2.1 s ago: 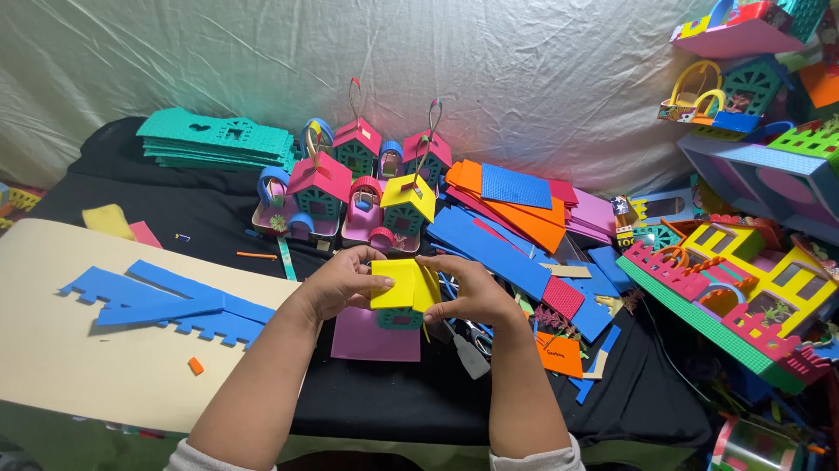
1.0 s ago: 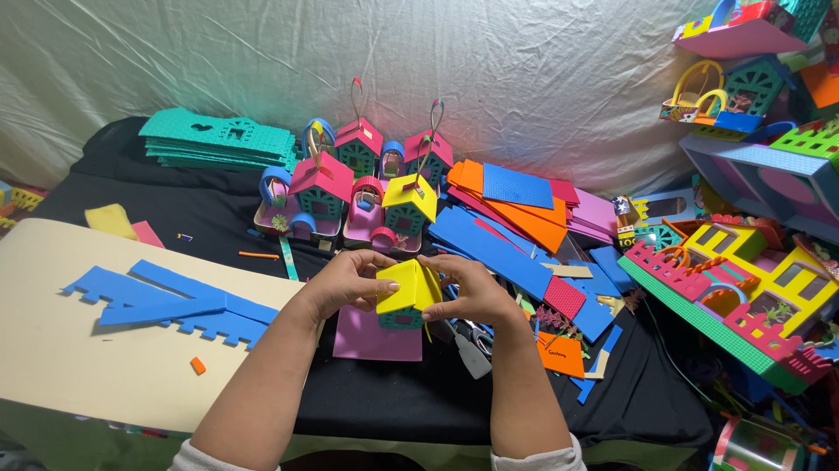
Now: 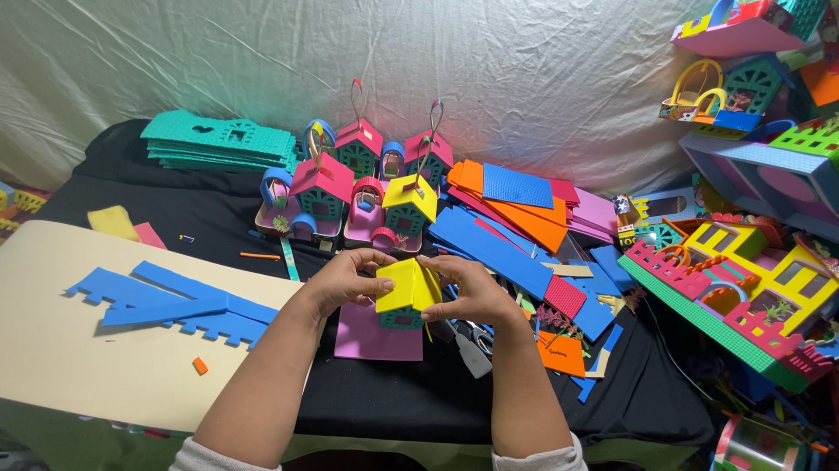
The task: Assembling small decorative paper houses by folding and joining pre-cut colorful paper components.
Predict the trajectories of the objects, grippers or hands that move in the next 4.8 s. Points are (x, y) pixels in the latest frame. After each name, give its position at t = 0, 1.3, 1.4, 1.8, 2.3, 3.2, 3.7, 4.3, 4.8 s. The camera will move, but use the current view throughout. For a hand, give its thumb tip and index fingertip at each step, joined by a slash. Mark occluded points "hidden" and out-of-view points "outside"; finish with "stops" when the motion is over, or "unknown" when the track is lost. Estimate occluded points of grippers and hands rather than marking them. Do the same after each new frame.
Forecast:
yellow foam roof panel: (396, 287) (397, 286) (397, 286) (397, 286) (391, 273) (371, 241) (367, 239) (378, 251) (378, 251)
black-handled scissors: (477, 334) (477, 334) (477, 334) hidden hidden (476, 320) (492, 304) (410, 285) (409, 282)
left hand: (395, 286)/(396, 264) (404, 313)/(411, 268) (404, 316)/(411, 268) (402, 317)/(411, 274) (397, 302)/(403, 252) (372, 240)/(374, 220) (375, 240)/(371, 225) (388, 253)/(389, 235) (390, 254)/(390, 232)
right hand: (419, 319)/(418, 260) (413, 317)/(418, 259) (412, 316)/(417, 262) (411, 317)/(416, 265) (413, 323)/(420, 251) (486, 334)/(484, 319) (496, 318)/(493, 290) (403, 307)/(411, 270) (397, 302)/(408, 269)

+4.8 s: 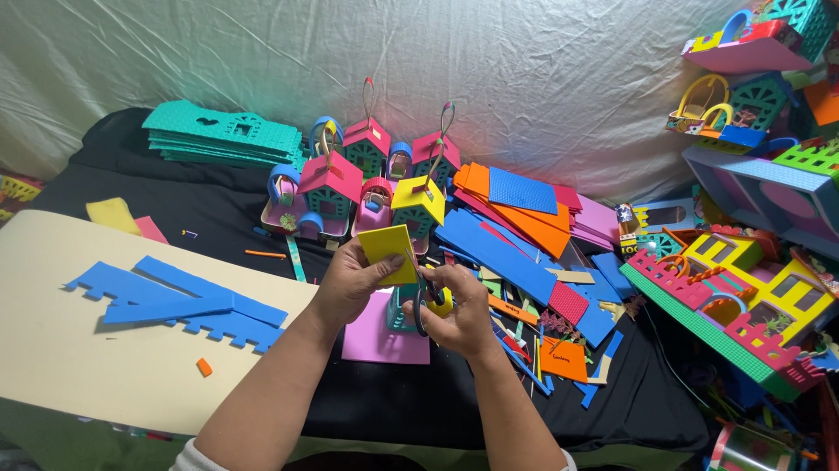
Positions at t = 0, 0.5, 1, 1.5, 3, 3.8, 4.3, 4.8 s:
black-handled scissors: (422, 287) (420, 285) (422, 286) (421, 286) (419, 286) (414, 280) (410, 278) (407, 275)
right hand: (408, 306)/(419, 273) (405, 304)/(416, 273) (405, 302)/(416, 272) (403, 303)/(416, 274) (405, 299)/(417, 272) (396, 295)/(411, 267) (396, 293)/(407, 264) (396, 286)/(406, 261)

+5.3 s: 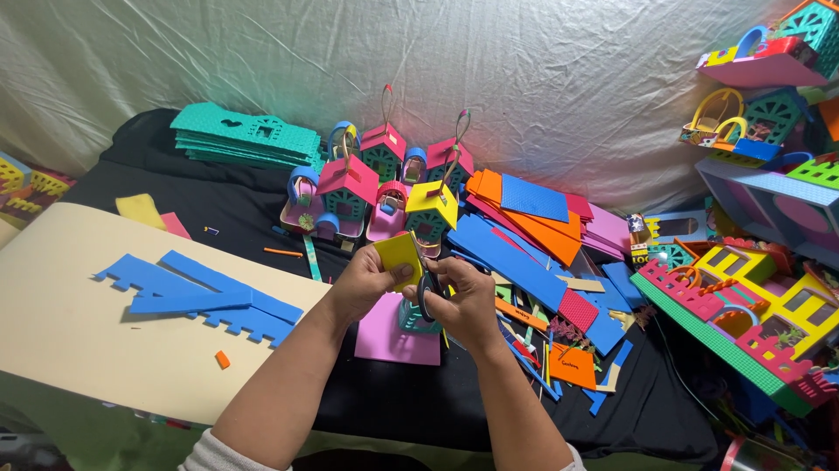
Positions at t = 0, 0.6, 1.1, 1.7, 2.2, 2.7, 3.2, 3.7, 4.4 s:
yellow foam roof panel: (399, 259) (393, 255) (386, 248) (386, 254) (384, 251) (399, 264) (413, 278) (418, 286) (417, 289)
black-handled scissors: (425, 273) (420, 267) (415, 259) (418, 259) (463, 255) (475, 304) hidden hidden hidden
left hand: (417, 270)/(419, 249) (416, 267)/(417, 246) (402, 260)/(402, 239) (402, 262)/(403, 243) (390, 244)/(395, 236) (398, 248)/(395, 249) (415, 262)/(412, 262) (421, 272)/(414, 268) (422, 285)/(413, 270)
right hand: (413, 289)/(418, 262) (415, 283)/(413, 256) (405, 275)/(407, 252) (409, 275)/(412, 252) (449, 265)/(458, 243) (482, 313)/(477, 302) (453, 324)/(453, 268) (436, 333)/(444, 269) (433, 329)/(442, 268)

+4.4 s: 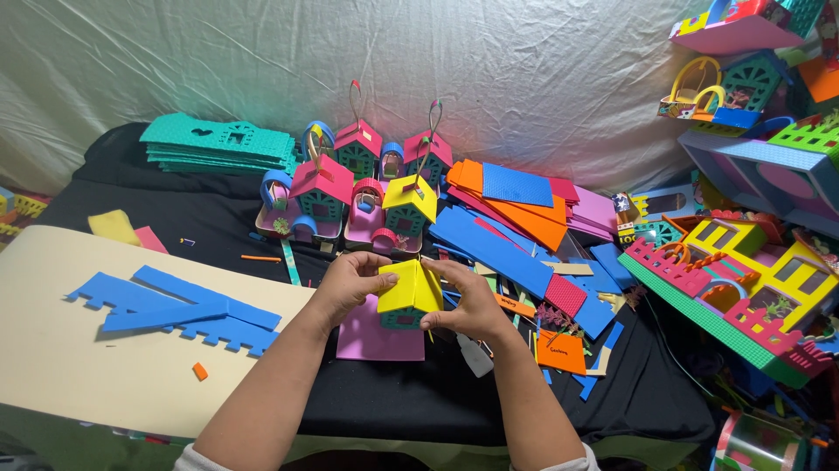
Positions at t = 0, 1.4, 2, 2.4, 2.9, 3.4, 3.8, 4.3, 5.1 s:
yellow foam roof panel: (397, 285) (398, 286) (375, 292) (383, 255) (400, 276) (399, 281) stops
left hand: (401, 280)/(394, 266) (411, 315)/(406, 266) (381, 265)/(387, 271) (381, 258)/(371, 250) (408, 290)/(414, 286) (407, 308)/(400, 293) (408, 315)/(406, 278) (404, 313)/(407, 268) (402, 314)/(403, 266)
right hand: (414, 325)/(421, 262) (409, 316)/(421, 260) (423, 298)/(423, 248) (424, 297)/(428, 245) (420, 318)/(426, 251) (417, 322)/(425, 258) (414, 318)/(422, 256) stops

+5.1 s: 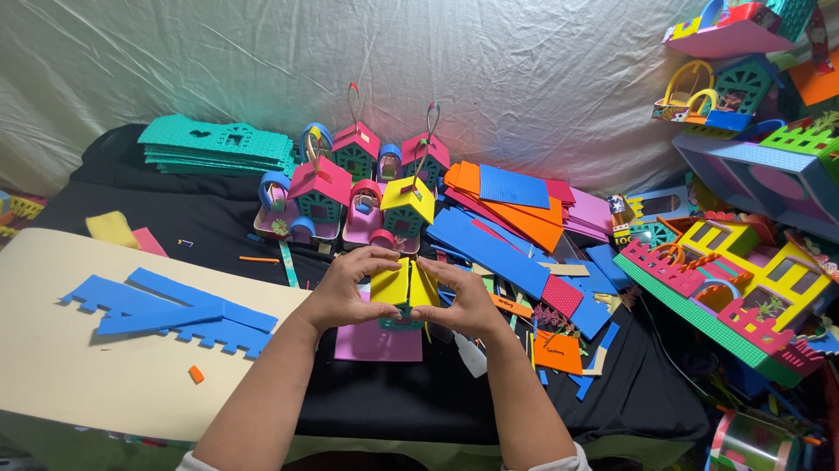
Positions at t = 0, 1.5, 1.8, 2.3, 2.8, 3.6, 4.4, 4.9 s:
left hand: (400, 314)/(401, 266) (401, 316)/(402, 268) (402, 318)/(403, 270) (405, 321)/(410, 276) stops

